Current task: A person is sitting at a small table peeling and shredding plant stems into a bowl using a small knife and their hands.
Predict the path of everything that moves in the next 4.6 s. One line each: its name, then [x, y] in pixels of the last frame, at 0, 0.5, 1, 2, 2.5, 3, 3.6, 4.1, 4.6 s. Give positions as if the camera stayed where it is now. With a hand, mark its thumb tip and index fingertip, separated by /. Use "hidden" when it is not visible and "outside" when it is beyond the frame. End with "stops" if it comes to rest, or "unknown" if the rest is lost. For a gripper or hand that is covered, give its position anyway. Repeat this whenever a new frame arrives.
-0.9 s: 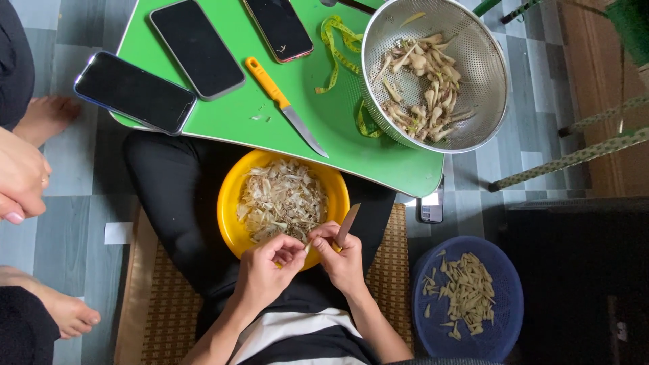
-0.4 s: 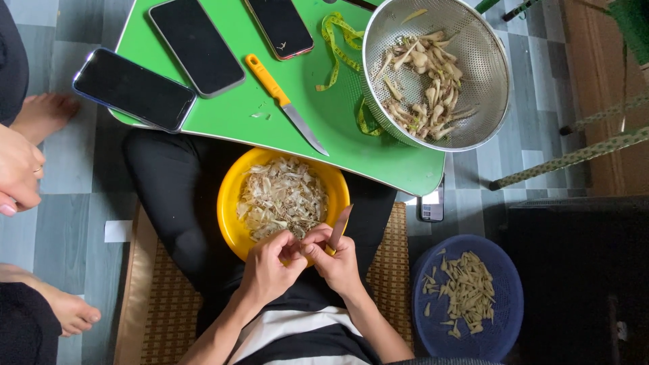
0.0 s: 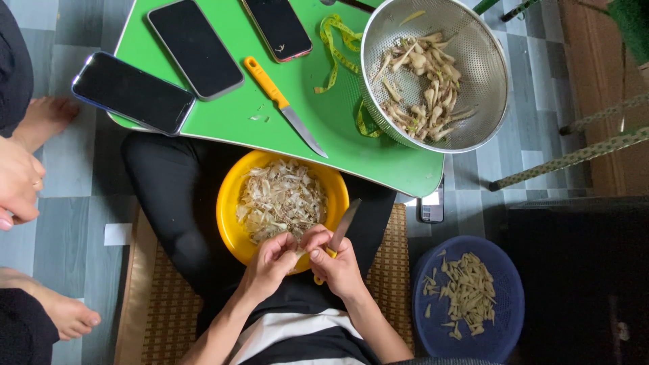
small knife with yellow handle: [336, 241] [343, 241] [338, 246] [341, 238] [315, 241] [311, 245] [308, 246] [322, 235] [314, 252]
small pale plant stem: [300, 251] [308, 245] [298, 246] [310, 233] [300, 230] [296, 233] [292, 239] stops
left hand: [296, 256]/[287, 259] [307, 251]/[304, 246] [295, 242]/[297, 244] [308, 243]/[309, 235] [297, 238]/[300, 235] [295, 237]/[298, 232] [297, 242]/[297, 239] stops
right hand: [311, 250]/[308, 250] [318, 246]/[315, 246] [307, 255]/[307, 251] [316, 240]/[318, 238] [323, 251]/[308, 226] [319, 253]/[304, 229] [318, 257]/[304, 232] [327, 244]/[312, 223] [322, 262]/[305, 238]

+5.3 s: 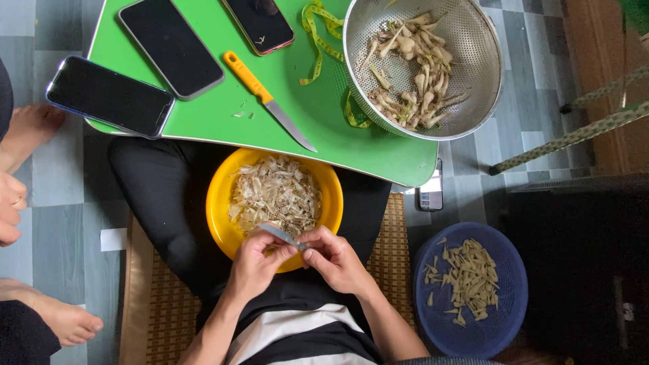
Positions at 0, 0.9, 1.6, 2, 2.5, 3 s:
small knife with yellow handle: [298, 244] [305, 217] [302, 249] [302, 252] [308, 214] [330, 215]
small pale plant stem: [290, 244] [281, 246] [274, 246] [276, 249] [277, 240] [272, 233]
left hand: [299, 249]/[296, 250] [299, 248]/[296, 245] [289, 243]/[287, 240] [293, 247]/[291, 246] [290, 247]/[289, 246] [271, 234]/[268, 231]
right hand: [305, 253]/[298, 244] [299, 242]/[297, 244] [306, 258]/[292, 233] [307, 259]/[295, 245] [320, 236]/[307, 225] [320, 234]/[317, 222]

